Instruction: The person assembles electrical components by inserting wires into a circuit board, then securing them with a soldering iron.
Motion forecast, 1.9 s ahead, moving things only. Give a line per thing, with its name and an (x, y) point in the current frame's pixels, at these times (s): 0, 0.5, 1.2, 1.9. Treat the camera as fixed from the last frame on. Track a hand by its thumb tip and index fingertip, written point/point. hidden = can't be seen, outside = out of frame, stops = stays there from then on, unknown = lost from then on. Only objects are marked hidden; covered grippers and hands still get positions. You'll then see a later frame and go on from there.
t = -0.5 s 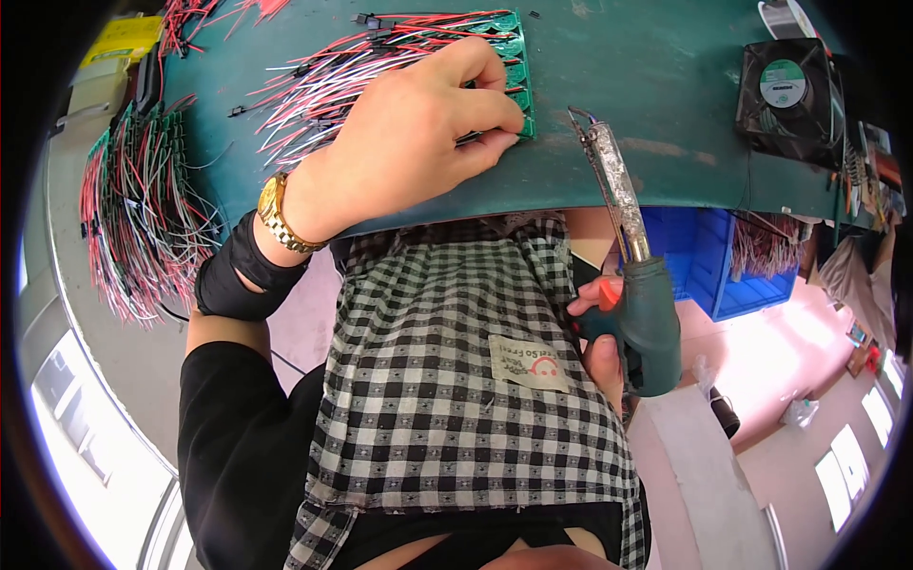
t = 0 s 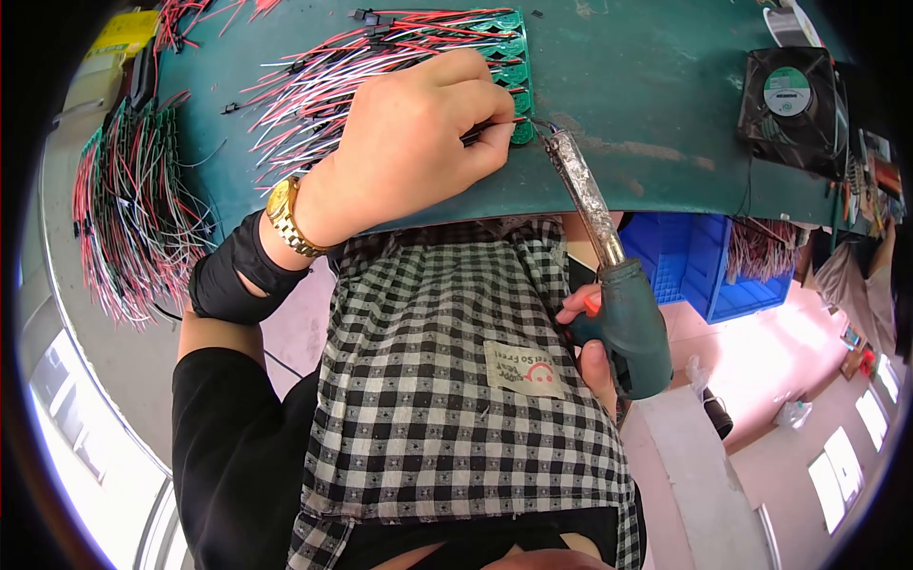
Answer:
dark green soldering gun with orange trigger: (622, 288) (658, 294) (720, 234) (770, 356)
left hand: (487, 120)/(493, 115) (485, 121)/(491, 113) (501, 161)/(516, 128) (435, 159)/(444, 5)
right hand: (584, 348)/(591, 293) (612, 352)/(630, 285) (703, 262)/(702, 205) (740, 363)/(770, 321)

